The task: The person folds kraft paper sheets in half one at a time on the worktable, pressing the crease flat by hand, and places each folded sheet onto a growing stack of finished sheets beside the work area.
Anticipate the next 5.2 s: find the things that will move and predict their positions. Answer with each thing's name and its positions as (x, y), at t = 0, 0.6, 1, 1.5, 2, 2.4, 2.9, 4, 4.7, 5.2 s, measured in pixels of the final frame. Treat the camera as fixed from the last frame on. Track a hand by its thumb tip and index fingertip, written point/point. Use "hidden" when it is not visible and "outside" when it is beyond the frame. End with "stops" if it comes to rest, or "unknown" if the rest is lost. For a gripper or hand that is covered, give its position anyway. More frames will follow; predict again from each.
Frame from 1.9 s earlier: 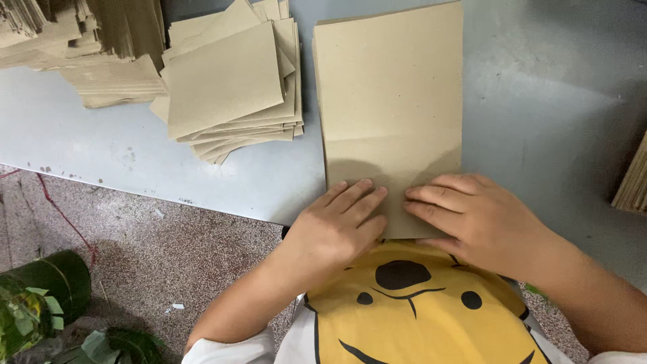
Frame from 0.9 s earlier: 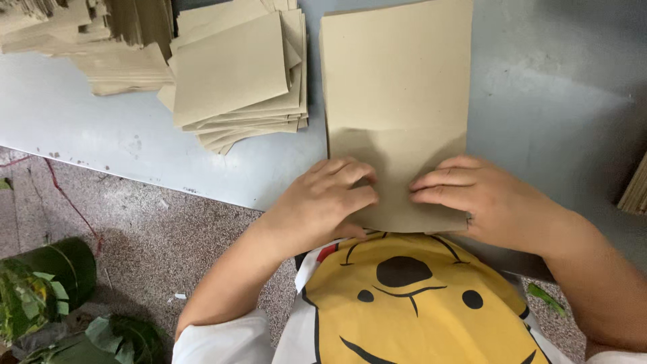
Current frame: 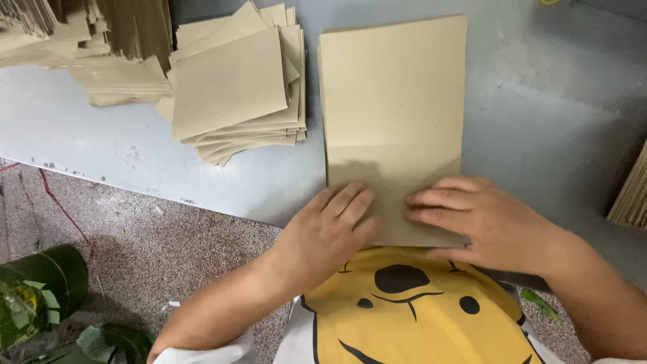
kraft paper sheet: (394, 131) (408, 97) (391, 86) (393, 90) (392, 98) (338, 103) (226, 76) stops
kraft paper sheet: hidden (383, 189) (383, 189) (383, 189) (383, 189) (383, 189) (390, 141) (396, 143) (386, 150) (387, 151)
left hand: (356, 236)/(370, 215) (346, 136)/(326, 130) (347, 116)/(346, 98) (355, 147)/(341, 106) (375, 172)/(398, 142) (278, 131)/(276, 105) (368, 261)/(368, 237) (338, 207)/(342, 196) (343, 187)/(330, 148) (366, 207)/(340, 156)
right hand: (428, 258)/(412, 214) (452, 154)/(474, 102) (452, 118)/(488, 57) (393, 186)/(397, 146) (417, 263)/(413, 225) (418, 256)/(411, 220) (419, 260)/(404, 218) (473, 214)/(450, 198) (443, 182)/(462, 130) (395, 238)/(387, 196)

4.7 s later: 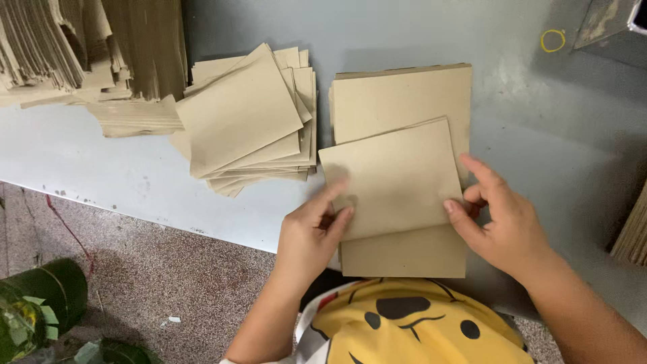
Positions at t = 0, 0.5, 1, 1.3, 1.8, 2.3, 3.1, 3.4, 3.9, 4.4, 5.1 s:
kraft paper sheet: (392, 180) (393, 181) (399, 181) (250, 113) (251, 119) (251, 119) (251, 119) (251, 119) (251, 119) hidden hidden
kraft paper sheet: (402, 101) (402, 101) (402, 101) (402, 101) (406, 166) (408, 145) (403, 148) (404, 151) (375, 150) (245, 122) (245, 122)
kraft paper sheet: hidden hidden hidden hidden hidden (401, 234) (401, 234) (401, 234) (401, 234) (401, 234) (406, 173)
left hand: (348, 212)/(336, 173) (371, 232)/(346, 182) (376, 228)/(393, 202) (228, 160)/(235, 140) (356, 269)/(372, 241) (358, 191)/(332, 143) (375, 196)/(352, 155) (345, 203)/(332, 171) (304, 179)/(321, 155) (347, 259)/(352, 240) (343, 234)/(359, 213)
right hand: (447, 207)/(466, 159) (399, 263)/(392, 221) (422, 278)/(421, 251) (422, 277)/(417, 247) (435, 279)/(435, 268) (456, 175)/(500, 103) (384, 244)/(388, 194) (456, 245)/(474, 198) (427, 279)/(420, 246) (429, 280)/(419, 246) (479, 251)/(444, 227)

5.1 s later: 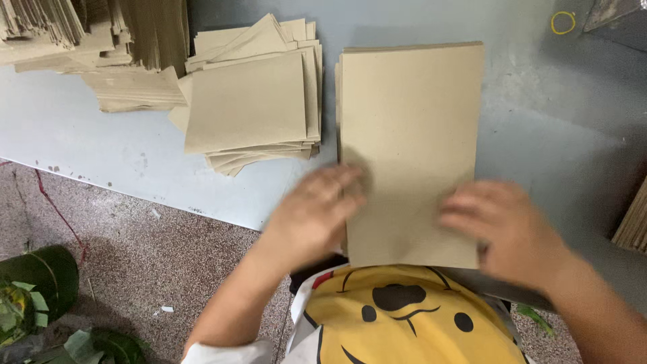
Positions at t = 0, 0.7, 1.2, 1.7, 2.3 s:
kraft paper sheet: (409, 157) (408, 104) (407, 104) (294, 108) (260, 102)
left hand: (342, 220)/(360, 198) (357, 165)/(360, 146) (345, 183)/(356, 147) (257, 138)/(256, 125) (371, 270)/(369, 241)
right hand: (477, 242)/(443, 217) (463, 149)/(488, 100) (464, 191)/(466, 159) (419, 265)/(414, 235) (420, 263)/(413, 236)

